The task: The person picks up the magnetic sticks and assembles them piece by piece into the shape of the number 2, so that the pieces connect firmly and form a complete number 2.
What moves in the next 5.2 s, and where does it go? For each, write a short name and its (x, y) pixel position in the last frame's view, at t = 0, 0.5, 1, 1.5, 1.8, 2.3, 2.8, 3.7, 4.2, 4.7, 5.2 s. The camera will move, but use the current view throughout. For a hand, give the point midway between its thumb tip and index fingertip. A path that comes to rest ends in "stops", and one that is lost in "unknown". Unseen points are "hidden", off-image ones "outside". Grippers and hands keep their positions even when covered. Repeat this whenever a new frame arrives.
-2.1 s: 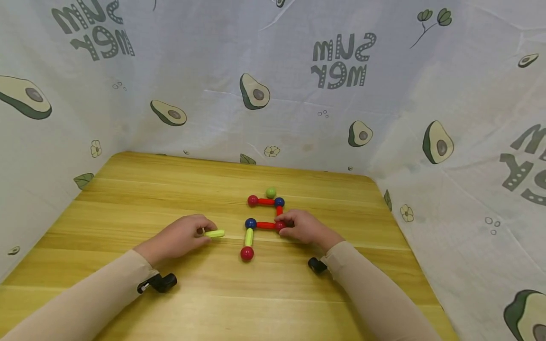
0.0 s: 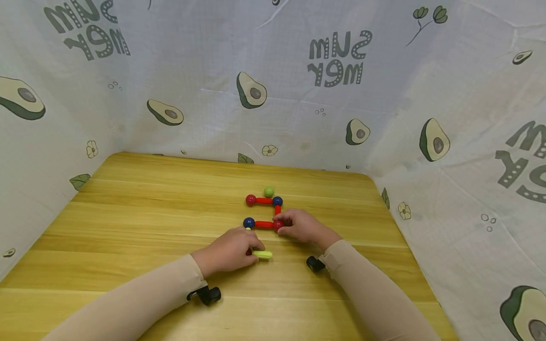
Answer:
right hand: (284, 227) (284, 227) (284, 227) (284, 227) (286, 222) (285, 193) (279, 188) (276, 190) (276, 191) (276, 192) (283, 188)

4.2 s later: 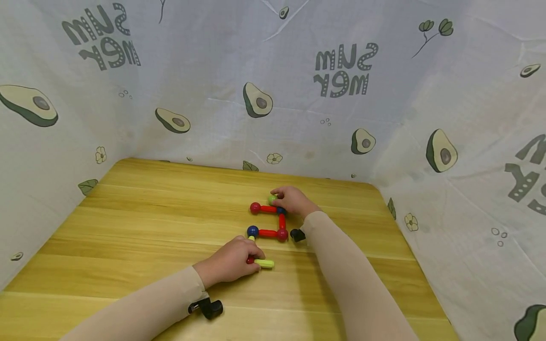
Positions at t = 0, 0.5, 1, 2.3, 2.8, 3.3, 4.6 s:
green magnetic ball: (273, 200) (273, 200) (279, 196) (289, 252) (285, 255) (283, 257) (281, 257)
right hand: (280, 200) (280, 200) (287, 197) (298, 255) (295, 259) stops

